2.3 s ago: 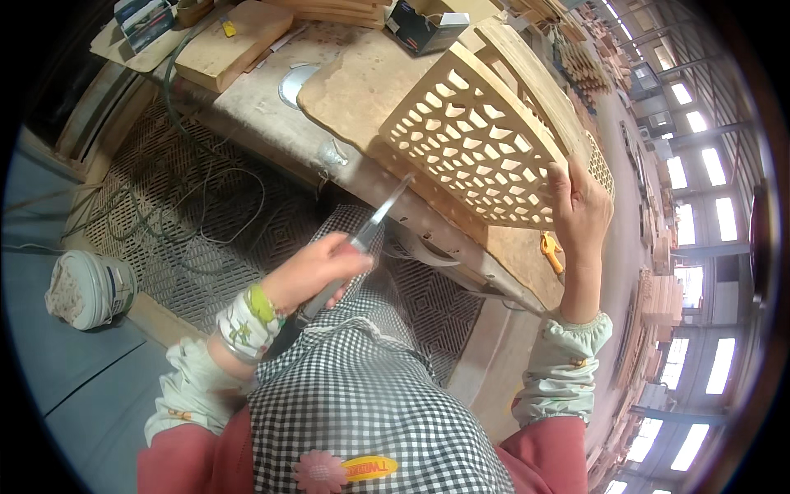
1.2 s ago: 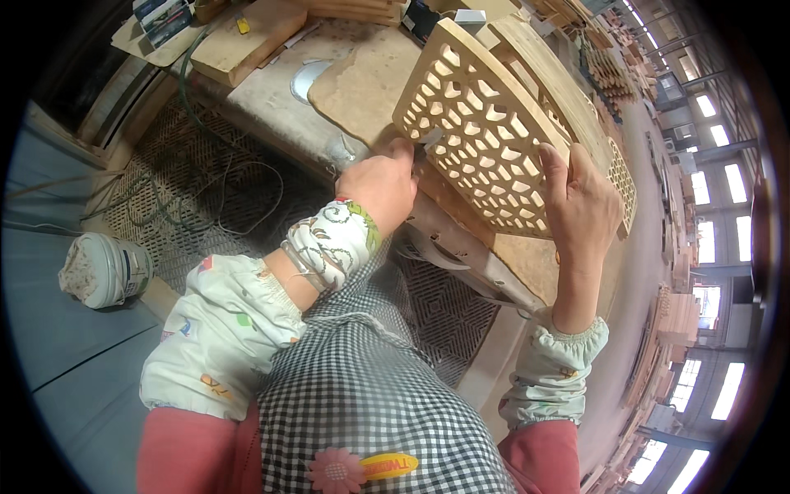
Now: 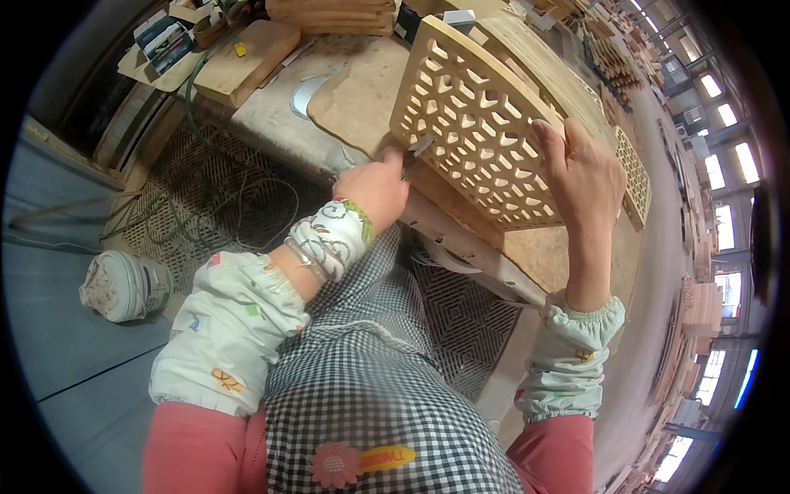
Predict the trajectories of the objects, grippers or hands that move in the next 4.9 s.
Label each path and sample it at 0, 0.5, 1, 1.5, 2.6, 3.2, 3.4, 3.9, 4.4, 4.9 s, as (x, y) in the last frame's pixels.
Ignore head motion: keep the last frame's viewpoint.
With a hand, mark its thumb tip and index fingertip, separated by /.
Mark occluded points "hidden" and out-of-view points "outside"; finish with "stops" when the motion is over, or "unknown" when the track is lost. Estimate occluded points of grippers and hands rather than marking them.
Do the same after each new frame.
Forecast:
red and gray power file tool: (393, 175) (378, 202) (369, 174) (350, 201) (371, 155) (362, 162) (369, 148) (364, 159) (367, 147) (350, 155)
left hand: (402, 187)/(384, 166) (385, 211)/(367, 195) (376, 190)/(353, 166) (359, 208)/(339, 189) (379, 174)/(358, 148) (368, 182)/(346, 155) (378, 169)/(357, 139) (365, 184)/(342, 160) (376, 168)/(353, 141) (353, 185)/(329, 161)
right hand: (535, 121)/(569, 158) (546, 137)/(576, 165) (541, 144)/(575, 172) (539, 141)/(575, 172) (534, 142)/(573, 172) (535, 152)/(572, 179) (538, 153)/(574, 180) (533, 145)/(571, 175) stops

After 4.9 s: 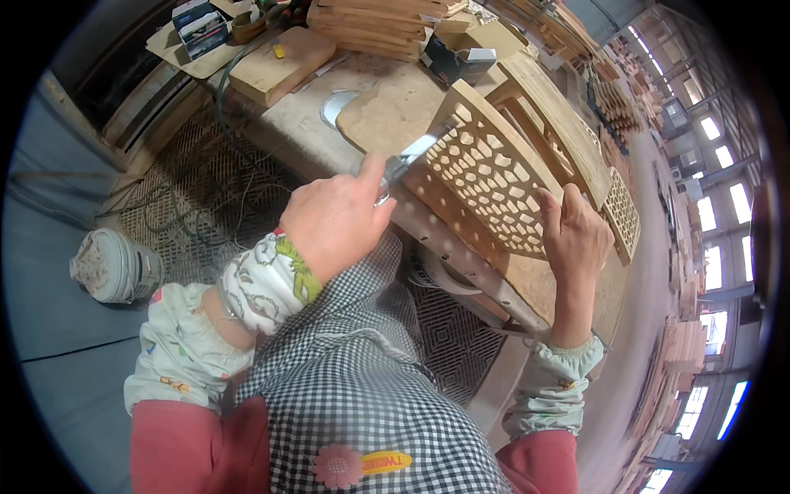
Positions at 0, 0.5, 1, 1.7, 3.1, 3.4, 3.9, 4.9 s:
red and gray power file tool: (385, 178) (399, 166) (400, 164) (413, 161) (384, 227) (375, 237) (371, 223) (400, 206)
left hand: (384, 204)/(365, 180) (395, 189)/(380, 157) (396, 191)/(378, 166) (409, 187)/(392, 159) (395, 203)/(414, 220) (382, 219)/(401, 237) (378, 199)/(393, 218) (417, 203)/(404, 216)
right hand: (538, 190)/(566, 220) (536, 189)/(564, 219) (538, 188)/(565, 218) (538, 190)/(566, 220) (552, 207)/(578, 229) (556, 196)/(578, 221) (548, 198)/(571, 219) (545, 191)/(571, 219)

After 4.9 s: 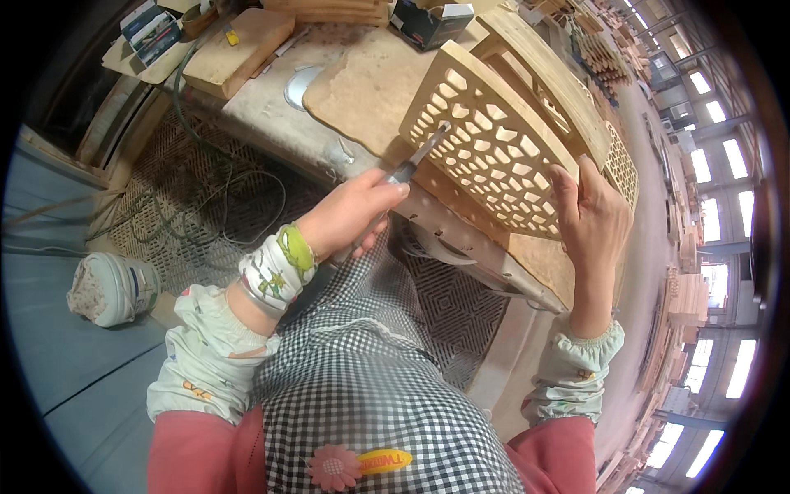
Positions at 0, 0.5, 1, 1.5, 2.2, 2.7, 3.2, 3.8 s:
red and gray power file tool: (384, 193) (398, 193) (403, 174) (380, 207) (408, 180) (389, 206) (371, 213) (381, 180)
left hand: (403, 187)/(390, 202) (404, 212)/(383, 193) (408, 189)/(390, 169) (387, 220)/(368, 202) (417, 198)/(397, 177) (407, 209)/(380, 206) (384, 224)/(359, 214) (387, 200)/(367, 181)
right hand: (550, 164)/(580, 195) (550, 155)/(579, 191) (549, 152)/(574, 186) (552, 145)/(575, 179) (549, 149)/(577, 182) (559, 169)/(581, 192) (569, 157)/(585, 177) (559, 157)/(585, 187)

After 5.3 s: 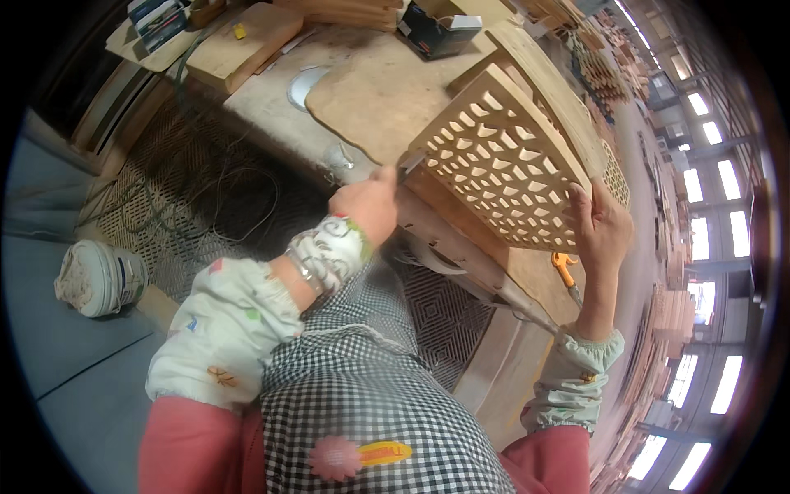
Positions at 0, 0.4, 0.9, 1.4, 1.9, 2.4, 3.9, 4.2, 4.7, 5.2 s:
wooden lattice panel: (504, 168) (505, 164) (506, 179) (523, 184) (513, 179) (513, 182) (545, 170) (550, 175) (526, 181) (529, 199)
red and gray power file tool: (385, 185) (329, 270) (315, 268) (441, 308) (474, 304) (481, 318) (344, 280) (345, 277) (370, 267) (438, 244)
left hand: (392, 198)/(377, 184) (339, 290)/(319, 262) (322, 295)/(310, 264) (447, 345)/(441, 288) (474, 338)/(469, 281) (480, 348)/(478, 293) (349, 303)/(341, 285) (347, 298)/(345, 283) (376, 306)/(366, 251) (437, 272)/(427, 222)
right hand: (571, 181)/(585, 204) (571, 186)/(583, 201) (585, 247)/(585, 234) (583, 256)/(580, 249) (567, 257)/(567, 264) (567, 256)/(568, 268) (617, 219)/(614, 210) (621, 215)/(618, 203) (616, 241)/(620, 217) (588, 258)/(591, 251)

